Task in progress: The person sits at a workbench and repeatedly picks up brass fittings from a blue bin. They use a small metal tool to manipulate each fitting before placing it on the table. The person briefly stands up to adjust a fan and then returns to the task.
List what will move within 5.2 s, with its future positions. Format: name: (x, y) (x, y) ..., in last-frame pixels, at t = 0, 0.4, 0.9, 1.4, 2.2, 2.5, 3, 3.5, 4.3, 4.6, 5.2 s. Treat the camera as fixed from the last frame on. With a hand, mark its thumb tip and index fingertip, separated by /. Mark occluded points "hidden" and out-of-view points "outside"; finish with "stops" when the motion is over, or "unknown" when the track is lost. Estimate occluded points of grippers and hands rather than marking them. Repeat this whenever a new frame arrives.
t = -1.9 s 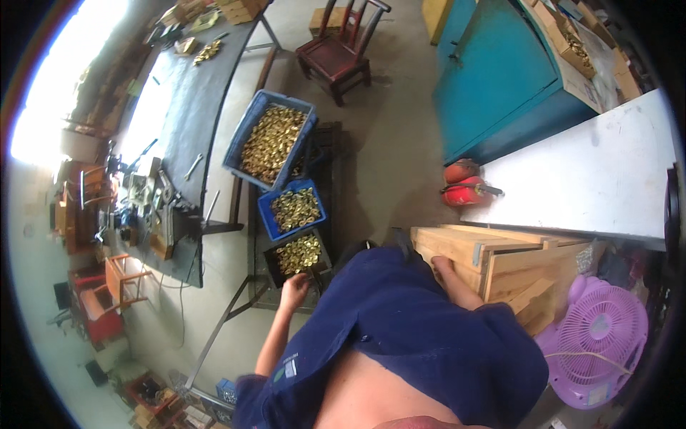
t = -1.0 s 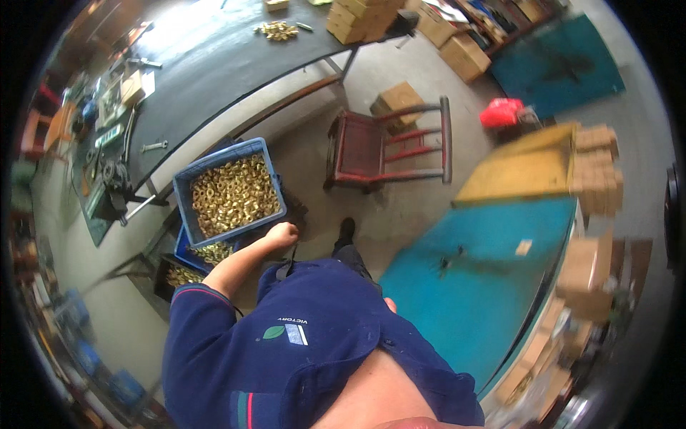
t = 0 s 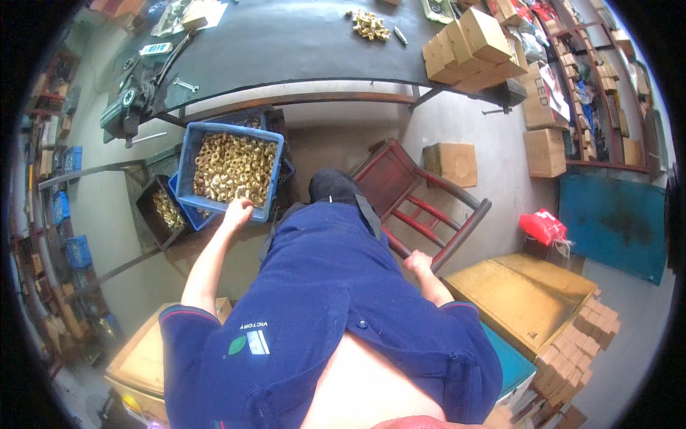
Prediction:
dark red wooden chair: (413, 202) (409, 198) (419, 185) (398, 268) (398, 268) (398, 268) (398, 268) (398, 268) (398, 268) hidden hidden
small steel gauge tool: (400, 35) (400, 35) (400, 35) (400, 35) (404, 34) (403, 29) (419, 38) (420, 39) (371, 72) (366, 97) (336, 104)
left hand: (251, 208)/(253, 206) (261, 212)/(262, 209) (294, 153)/(295, 152) (350, 111)/(347, 113) (333, 112)/(333, 109) (328, 127)/(328, 123) (333, 203)/(334, 207) (312, 160)/(310, 164) (311, 130)/(309, 124) (234, 155)/(231, 152) (239, 173)/(233, 170)
right hand: (407, 262)/(416, 255) (391, 257)/(397, 259) (398, 250)/(398, 254) (411, 90)/(409, 84) (407, 46)/(407, 46) (411, 34)/(410, 35) (432, 47)/(427, 44) (434, 52)/(426, 50) (384, 80)/(372, 82) (378, 105)/(362, 102) (348, 108)/(338, 112)

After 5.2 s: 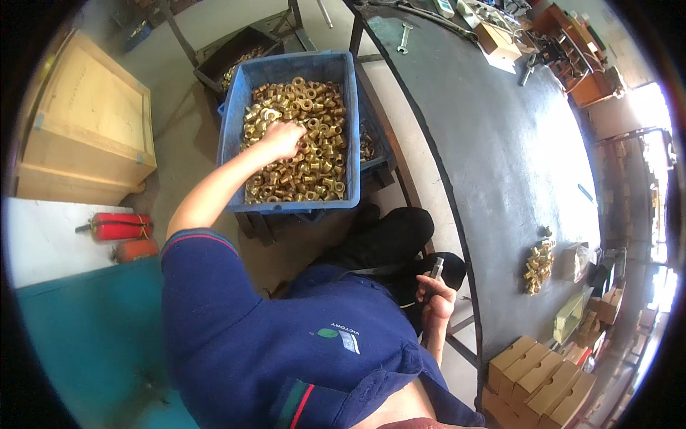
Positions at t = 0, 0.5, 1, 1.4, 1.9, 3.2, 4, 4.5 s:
small steel gauge tool: (435, 273) (431, 276) (449, 281) (443, 284) (452, 284) (448, 301) (447, 319) (438, 291)
brass fitting: (301, 131) (276, 120) (453, 252) (449, 267) (457, 265) (476, 230) (548, 241) hidden
left hand: (295, 147)/(298, 137) (289, 125)/(285, 118) (448, 261)/(459, 253) (439, 271)/(450, 269) (459, 269)/(462, 263) (474, 222)/(475, 234) (544, 246)/(535, 238) (326, 122)/(329, 113)
right hand: (431, 292)/(420, 277) (416, 297)/(414, 278) (435, 310)/(434, 287) (433, 305)/(427, 288) (440, 304)/(436, 290) (440, 319)/(438, 307) (446, 329)/(442, 321) (440, 301)/(433, 297)

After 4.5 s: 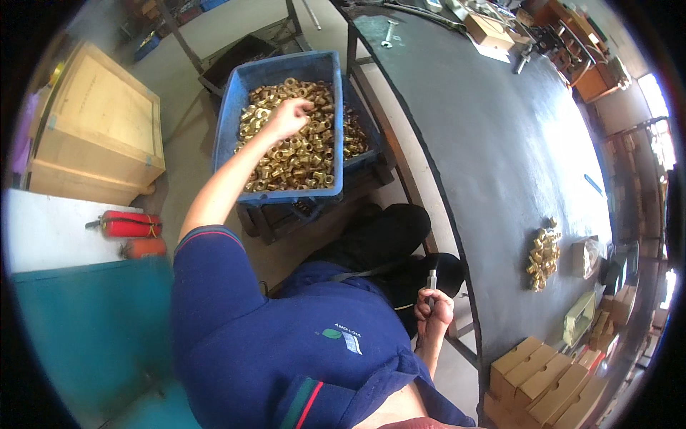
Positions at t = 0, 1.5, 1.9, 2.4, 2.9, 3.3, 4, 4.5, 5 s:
small steel gauge tool: (431, 285) (417, 276) (421, 284) (440, 292) (450, 315) (446, 308) (431, 285) (426, 294) (423, 274)
brass fitting: hidden (413, 221) (429, 263) (466, 234) (537, 232) stops
brass fitting: hidden hidden hidden hidden hidden hidden hidden (319, 124) (421, 256)
left hand: (313, 118)/(316, 110) (404, 214)/(404, 215) (425, 263)/(425, 260) (462, 236)/(460, 239) (535, 230)/(529, 224) (499, 200)/(501, 201) (316, 149)/(317, 138) (320, 130)/(323, 125) (417, 244)/(425, 252)
right hand: (432, 296)/(425, 292) (407, 305)/(399, 289) (405, 307)/(403, 291) (440, 307)/(432, 303) (444, 331)/(440, 321) (440, 325)/(437, 313) (429, 302)/(423, 293) (427, 303)/(416, 300) (414, 303)/(405, 290)

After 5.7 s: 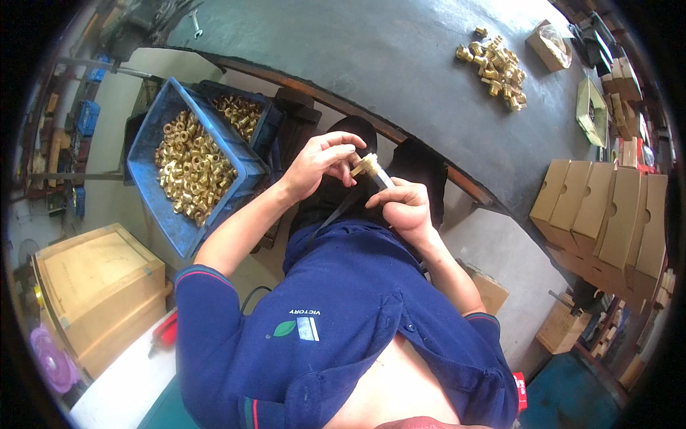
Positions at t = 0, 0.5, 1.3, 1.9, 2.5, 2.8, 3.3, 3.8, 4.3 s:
small steel gauge tool: (383, 180) (399, 173) (437, 196) (425, 212) (385, 191) (396, 194) (379, 188) (377, 173) (398, 174)
brass fitting: (366, 165) (383, 138) (481, 70) (465, 75) stops
brass fitting: hidden hidden hidden hidden hidden (217, 126) (215, 123) (357, 154) (383, 157)
left hand: (355, 153)/(366, 152) (378, 145)/(385, 137) (475, 78)/(472, 62) (343, 112)/(347, 104) (213, 139)/(215, 129) (217, 141)/(217, 132) (218, 130)/(212, 119) (350, 163)/(359, 146) (372, 152)/(376, 142)
right hand: (384, 210)/(369, 203) (403, 203)/(387, 192) (437, 217)/(424, 209) (431, 240)/(414, 230) (400, 221)/(378, 213) (405, 222)/(389, 213) (394, 221)/(373, 212) (384, 208)/(369, 199) (401, 206)/(386, 199)

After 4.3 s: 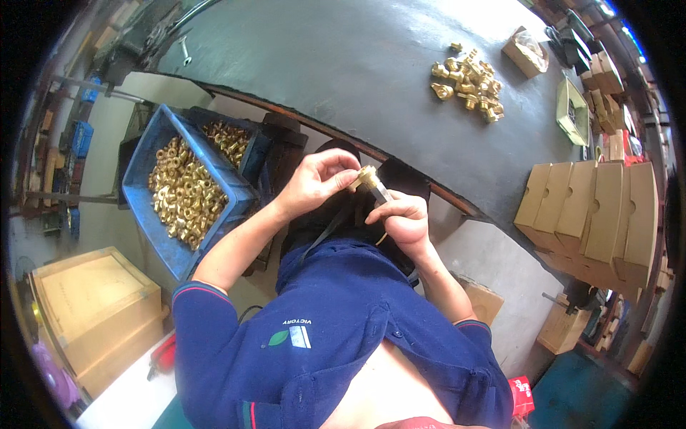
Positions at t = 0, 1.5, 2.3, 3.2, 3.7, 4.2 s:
small steel gauge tool: (381, 193) (423, 205) (397, 199) (386, 202) (347, 203) (372, 198)
brass fitting: hidden hidden hidden (195, 168) (311, 163) (361, 180)
left hand: (354, 174)/(358, 164) (369, 86)/(369, 76) (193, 163)/(185, 167) (197, 168)/(189, 170) (299, 169)/(306, 167) (356, 185)/(360, 184)
right hand: (385, 224)/(369, 218) (426, 223)/(413, 221) (405, 220)/(388, 216) (395, 225)/(378, 218) (363, 238)/(345, 231) (386, 223)/(370, 218)

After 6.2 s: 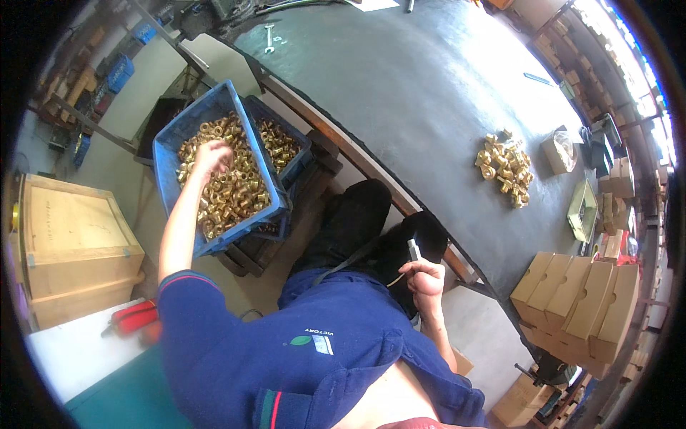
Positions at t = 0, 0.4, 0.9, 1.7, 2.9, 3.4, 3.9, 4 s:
small steel gauge tool: (415, 254) (396, 244) (411, 250) (427, 248) (429, 254) (418, 252) (414, 254) (413, 255)
brass fitting: (225, 157) (362, 161) (408, 229) (425, 219) (469, 134) stops
left hand: (225, 153)/(225, 143) (349, 164)/(360, 163) (400, 232)/(404, 232) (418, 220)/(424, 218) (275, 140)/(280, 129) (232, 174)/(231, 170) (226, 180)/(227, 175) (226, 182)/(227, 176)
right hand: (414, 279)/(402, 268) (400, 276)/(386, 265) (409, 278)/(398, 270) (428, 272)/(421, 268) (439, 263)/(426, 265) (422, 269)/(414, 265) stops

